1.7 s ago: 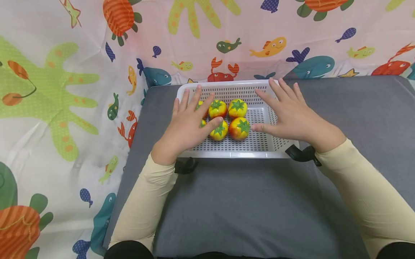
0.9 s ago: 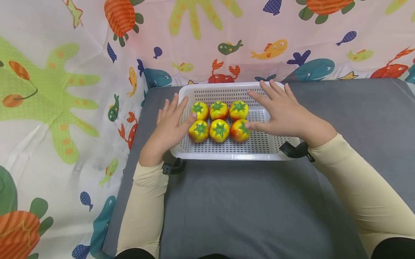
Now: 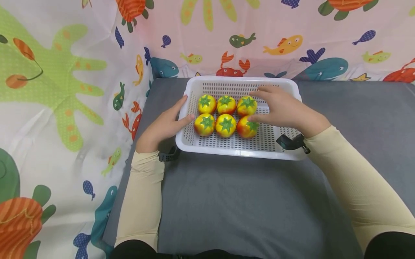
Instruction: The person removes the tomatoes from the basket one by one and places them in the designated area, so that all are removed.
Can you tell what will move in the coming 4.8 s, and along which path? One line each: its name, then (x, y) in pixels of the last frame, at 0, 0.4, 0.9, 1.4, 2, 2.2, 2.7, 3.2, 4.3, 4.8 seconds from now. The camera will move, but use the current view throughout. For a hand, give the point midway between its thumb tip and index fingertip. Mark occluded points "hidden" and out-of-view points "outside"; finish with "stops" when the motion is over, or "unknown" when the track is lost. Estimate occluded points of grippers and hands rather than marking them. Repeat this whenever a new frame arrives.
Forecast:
yellow-red tomato: (248, 127) (248, 127) (248, 127) (248, 128) (247, 127) (247, 127) (248, 125) (254, 119) (301, 97) (320, 94)
right hand: (250, 109) (248, 116) (247, 123) (245, 127) (244, 127) (245, 127) (246, 125) (251, 120) (298, 97) (318, 94)

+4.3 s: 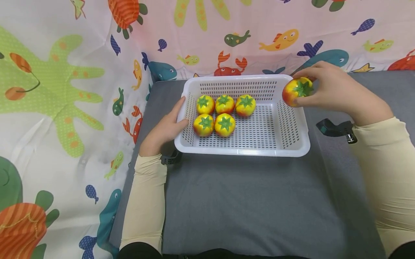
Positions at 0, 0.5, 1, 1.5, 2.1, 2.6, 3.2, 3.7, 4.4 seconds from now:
yellow-red tomato: (297, 92) (317, 88) (315, 98) (315, 103) stops
right hand: (294, 93) (315, 88) (312, 96) (313, 100) (314, 101) (314, 100) (317, 100) (317, 99) (312, 87)

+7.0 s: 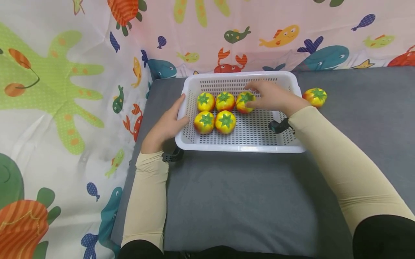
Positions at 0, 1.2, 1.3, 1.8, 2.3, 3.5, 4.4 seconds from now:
yellow-red tomato: (245, 103) (247, 103) (247, 103) (249, 98) (253, 93) (300, 77) (334, 81)
right hand: (246, 99) (245, 104) (245, 103) (247, 97) (251, 93) (300, 77) (335, 79)

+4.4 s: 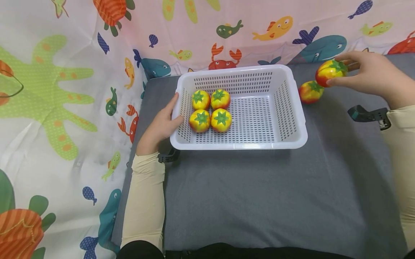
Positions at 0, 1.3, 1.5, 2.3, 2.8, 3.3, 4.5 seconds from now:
yellow-red tomato: (331, 73) (339, 90) (337, 91) stops
right hand: (331, 72) (338, 89) (336, 90) (339, 88) (334, 80) (321, 76) (274, 72)

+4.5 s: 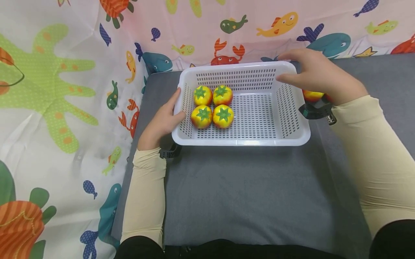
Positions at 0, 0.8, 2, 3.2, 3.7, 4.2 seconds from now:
right hand: (278, 69) (241, 78) (222, 105) (222, 119) stops

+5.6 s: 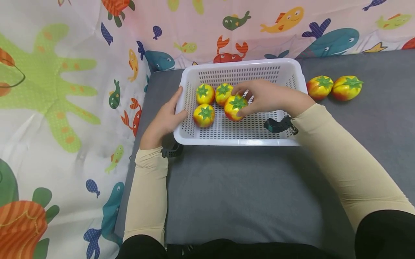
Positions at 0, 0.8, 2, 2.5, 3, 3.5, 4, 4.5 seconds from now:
yellow-red tomato: (236, 108) (251, 100) (302, 81) (325, 82) (334, 93) (326, 105) (325, 110) (325, 109)
right hand: (236, 107) (250, 100) (306, 79) (330, 80) (338, 91) (327, 102) (325, 107) (326, 106)

